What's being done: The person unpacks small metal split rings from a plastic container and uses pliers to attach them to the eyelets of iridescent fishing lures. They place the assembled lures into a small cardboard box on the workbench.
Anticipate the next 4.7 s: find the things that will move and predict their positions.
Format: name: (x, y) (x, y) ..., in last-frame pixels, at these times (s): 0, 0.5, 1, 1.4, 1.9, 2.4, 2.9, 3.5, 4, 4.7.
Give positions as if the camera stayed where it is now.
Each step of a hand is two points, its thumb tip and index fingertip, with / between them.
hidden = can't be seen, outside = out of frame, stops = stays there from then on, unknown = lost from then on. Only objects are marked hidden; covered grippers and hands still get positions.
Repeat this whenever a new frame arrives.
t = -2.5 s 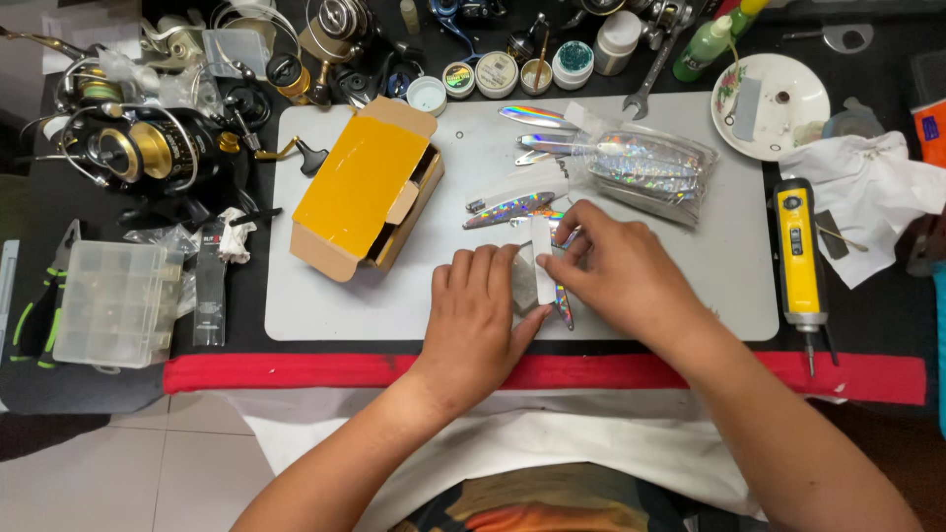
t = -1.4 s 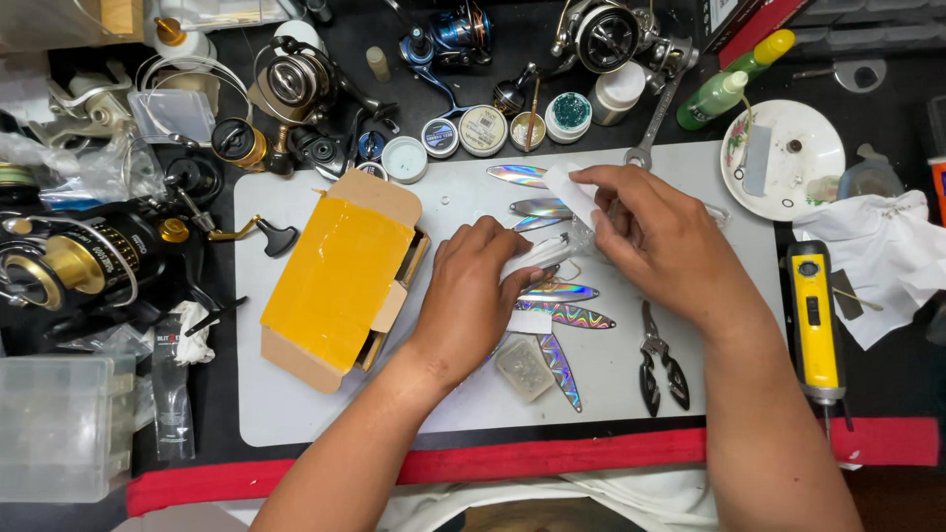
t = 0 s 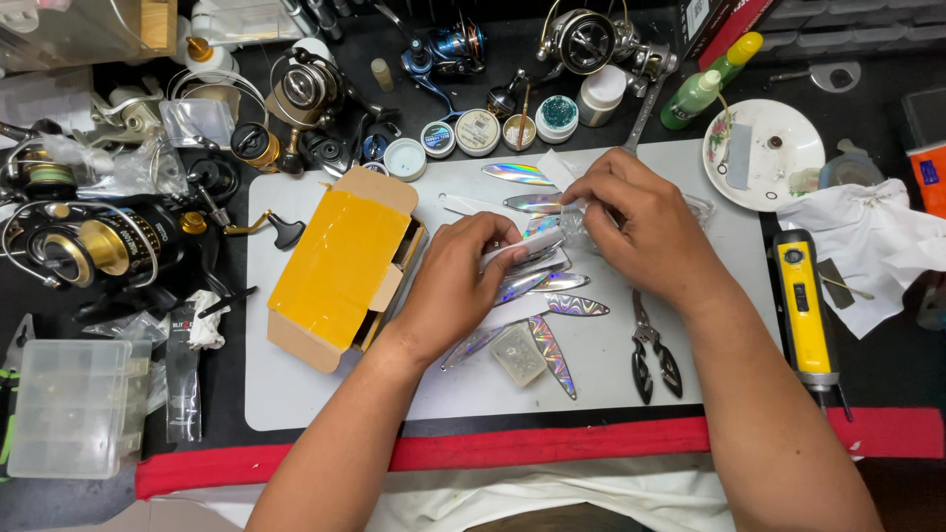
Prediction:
clear plastic bag of lures: (695, 214) (695, 214) (695, 214) (695, 214) (695, 214) (631, 224) (633, 247) (654, 248) stops
white paper strips: (559, 171) (532, 220) (532, 212) (631, 140) (643, 160) (651, 155) stops
bunch of iridescent lures: (532, 260) (514, 281) (514, 281) (514, 281) (527, 254) (530, 251) (528, 250) (529, 253) (529, 251) (549, 248)
left hand: (522, 254)/(517, 243) (513, 210)/(509, 210) (532, 219)/(512, 193) (495, 197)/(507, 173) (500, 226)/(509, 200) (502, 233)/(517, 221) (487, 221)/(498, 203) (508, 242)/(499, 220) (498, 224)/(493, 211) (540, 213)/(503, 143)
right hand: (591, 198)/(570, 201) (563, 224)/(563, 177) (544, 234)/(535, 192) (650, 164)/(637, 125) (665, 173)/(649, 133) (616, 262)/(615, 204) (606, 202)/(608, 172) (593, 207)/(594, 194) (653, 140)/(642, 130) (620, 164)/(625, 156)

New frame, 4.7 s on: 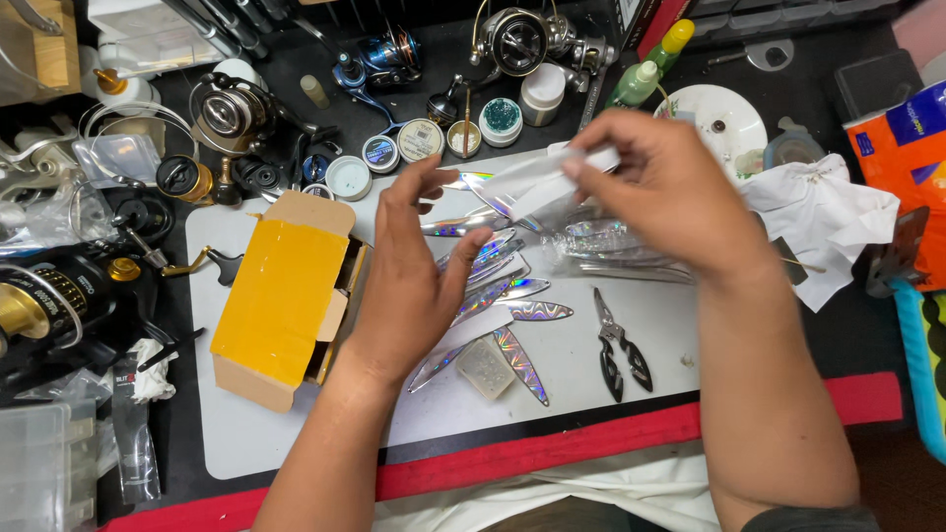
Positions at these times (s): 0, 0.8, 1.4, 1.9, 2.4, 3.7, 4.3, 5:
white paper strip: (476, 328) (476, 328) (476, 328) (493, 319) (495, 322) (594, 148) (584, 145) (584, 145)
bunch of iridescent lures: (495, 266) (507, 258) (488, 261) (488, 261) (488, 261) (483, 272) (472, 276) (479, 249)
left hand: (483, 231)/(435, 163) (512, 276)/(502, 272) (613, 141)/(606, 121) (519, 319)/(505, 296) (497, 336)/(487, 314) (474, 343)/(473, 273) (442, 302)/(454, 275) (455, 242)/(462, 224)
right hand: (561, 171)/(565, 162) (637, 166)/(633, 147) (636, 152)/(627, 130) (647, 161)/(642, 153) (572, 184)/(564, 173) (605, 159)/(595, 130) (498, 283)/(487, 261) (508, 291)/(502, 263)

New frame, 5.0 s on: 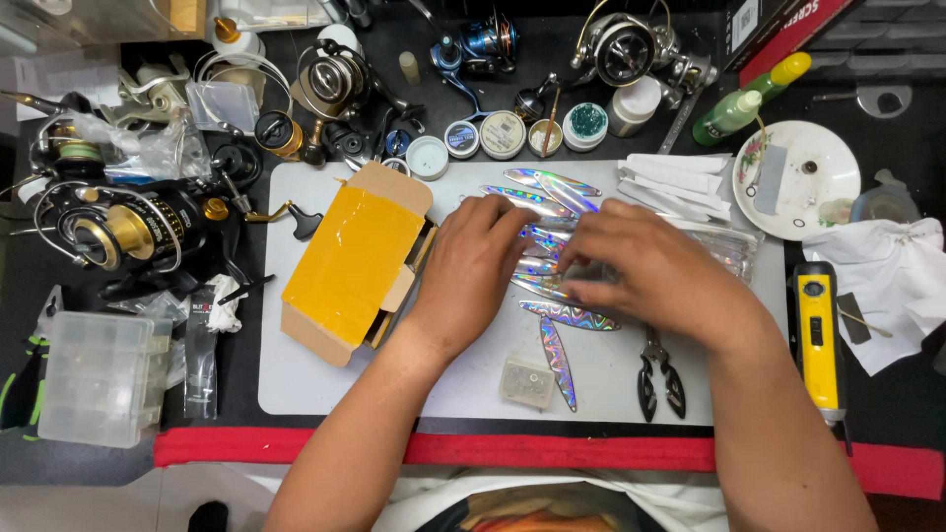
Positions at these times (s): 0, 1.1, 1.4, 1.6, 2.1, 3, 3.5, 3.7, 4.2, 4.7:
clear plastic bag of lures: (709, 251) (709, 251) (709, 251) (709, 251) (709, 251) (709, 251) (709, 251) (709, 251) (709, 251) (674, 259)
zigzag-patterned iridescent lure: (559, 364) (559, 364) (559, 364) (559, 364) (567, 308) (562, 270) hidden hidden hidden hidden
zigzag-patterned iridescent lure: (569, 315) (569, 315) (569, 315) (569, 315) (550, 277) (565, 278) (574, 278) (574, 278) (574, 278) hidden
bunch of iridescent lures: (542, 248) (564, 234) (557, 231) (561, 234) (548, 238) (543, 231) (528, 226) (514, 224) (551, 231) (563, 228)
brown rubber band: hidden (734, 165) (699, 172) stops
left hand: (523, 239)/(534, 223) (572, 250)/(562, 232) (580, 334)/(603, 236) (591, 317)/(600, 231) (528, 269)/(537, 207) (523, 249)/(532, 222) (492, 231)/(490, 186) (530, 242)/(477, 172) (556, 265)/(543, 203) (556, 256)/(574, 221)
right hand: (566, 295)/(566, 267) (733, 163)/(722, 152) (714, 177)/(708, 154) (656, 211)/(660, 190) (566, 338)/(575, 264) (573, 293)/(576, 274) (562, 240)/(566, 225) (537, 218)/(539, 202) (630, 229)/(623, 200) (662, 299)/(667, 231)

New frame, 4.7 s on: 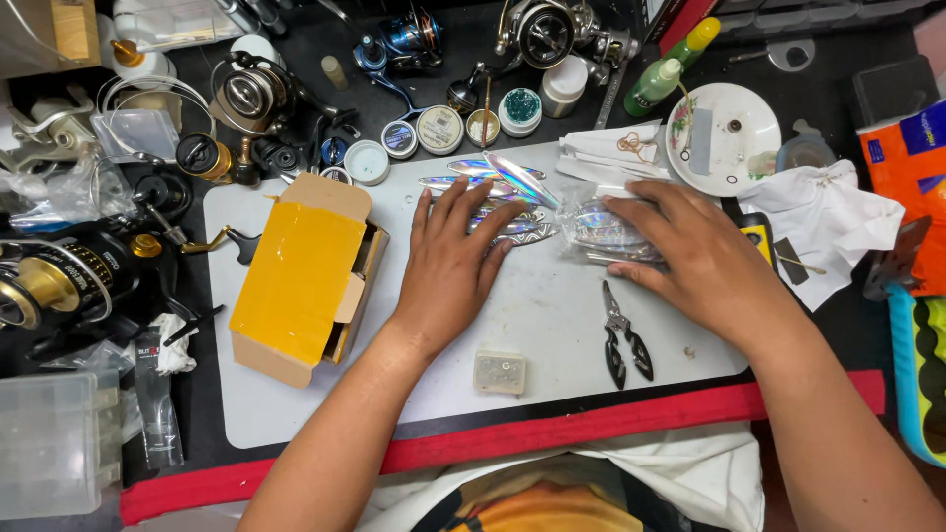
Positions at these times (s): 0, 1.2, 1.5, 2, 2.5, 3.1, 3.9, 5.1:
small clear plastic container: (500, 372) (505, 353) (516, 310) (513, 294) (507, 289) (520, 290) (526, 325) (572, 278)
pile of metal split rings: hidden hidden hidden (503, 300) (496, 294) (491, 311) (485, 332) (511, 305)
bunch of iridescent lures: (510, 214) (484, 213) stops
left hand: (507, 242)/(519, 206) (479, 393)/(467, 331) (511, 346)/(498, 301) (495, 318)/(477, 268) (486, 319)/(486, 273) (475, 314)/(485, 297) (466, 321)/(489, 302) (501, 341)/(527, 320)
right hand: (613, 270)/(608, 203) (498, 391)/(485, 341) (526, 342)/(509, 309) (522, 294)/(512, 281) (530, 271)/(524, 246) (526, 298)/(508, 276) (541, 330)/(525, 314) (587, 280)/(584, 256)

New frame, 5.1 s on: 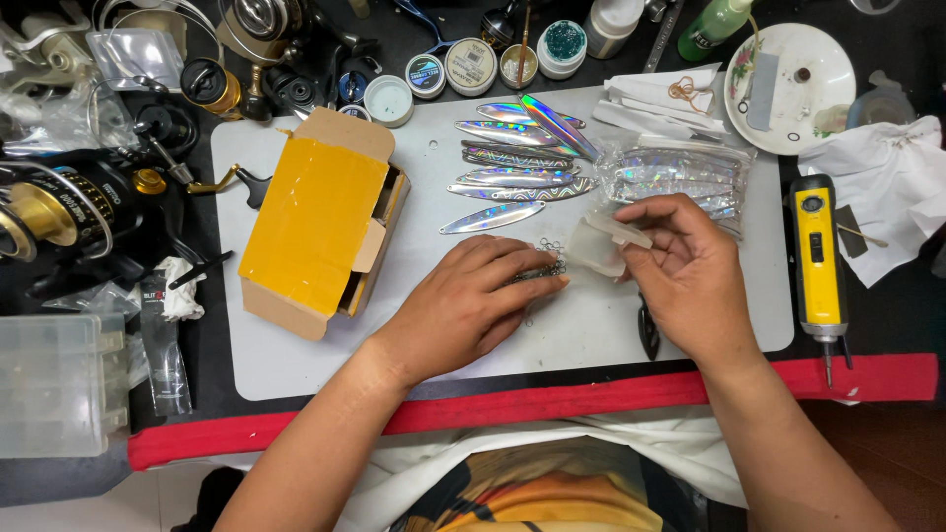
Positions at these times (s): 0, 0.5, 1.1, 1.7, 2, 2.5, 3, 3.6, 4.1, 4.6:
yellow cardboard box: (322, 223) (322, 223) (339, 220) (356, 207) (364, 205) (356, 186) (344, 160) stops
small clear plastic container: (603, 244) (637, 243) (428, 264) (440, 284) (438, 288) (425, 286) (394, 268) (423, 302) (633, 294) (839, 116)
iridescent silver lure: (492, 217) (492, 217) (492, 217) (492, 217) (492, 217) (492, 217) (492, 217) (492, 217) (492, 217) (513, 219)
left hand: (528, 305)/(558, 282) (434, 313)/(431, 270) (212, 243)/(218, 298) (223, 186)/(200, 147) (341, 219)/(236, 144) (223, 162)/(169, 102) (180, 103)/(162, 68) (276, 189)/(271, 153) (610, 317)/(622, 258) (637, 232)/(643, 206)
right hand: (624, 244)/(623, 217) (659, 247)/(662, 219) (458, 249)/(393, 218) (469, 297)/(441, 249) (466, 301)/(442, 258) (446, 298)/(432, 253) (412, 273)/(417, 246) (452, 315)/(416, 280) (616, 315)/(609, 270) (812, 153)/(849, 117)

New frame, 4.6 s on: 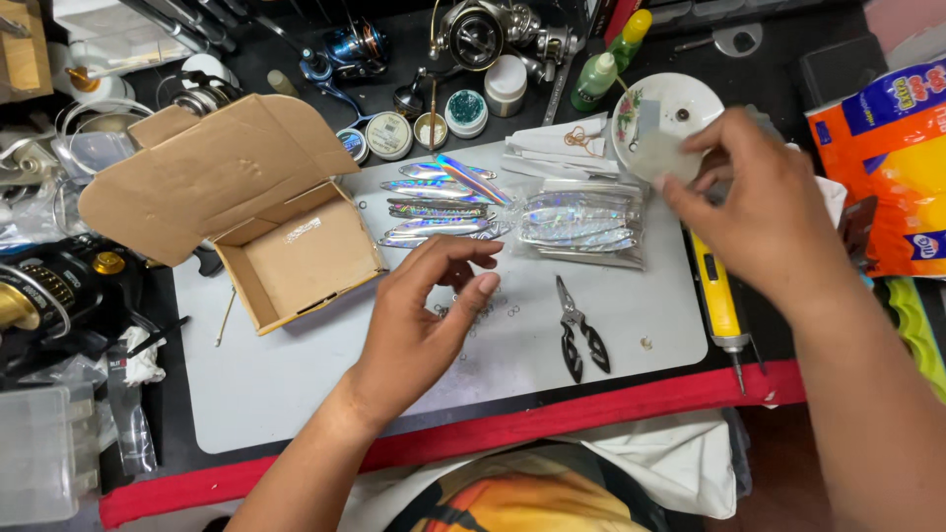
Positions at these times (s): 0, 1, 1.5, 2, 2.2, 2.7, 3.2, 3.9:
small clear plastic container: (664, 160) (639, 156) stops
black split ring pliers: (578, 328) (578, 326) (579, 309) (496, 257) (478, 263) (502, 233) (501, 227) (509, 229)
iridescent silver lure: (428, 269) (457, 263) (441, 281) (403, 258) (407, 262) (416, 268) (439, 274) (408, 260)
left hand: (492, 277)/(498, 253) (452, 271)/(443, 264) (451, 282)/(449, 276) (432, 253)/(433, 215) (443, 251)/(448, 241) (443, 276)/(444, 258) (456, 285)/(453, 278) (444, 255)/(440, 256)
right hand: (662, 188)/(688, 155) (558, 351)/(581, 314) (560, 333)/(575, 318) (478, 299)/(474, 278) (466, 291)/(453, 285) (469, 240)/(476, 262) (474, 238)/(468, 253) (478, 235)/(477, 257)

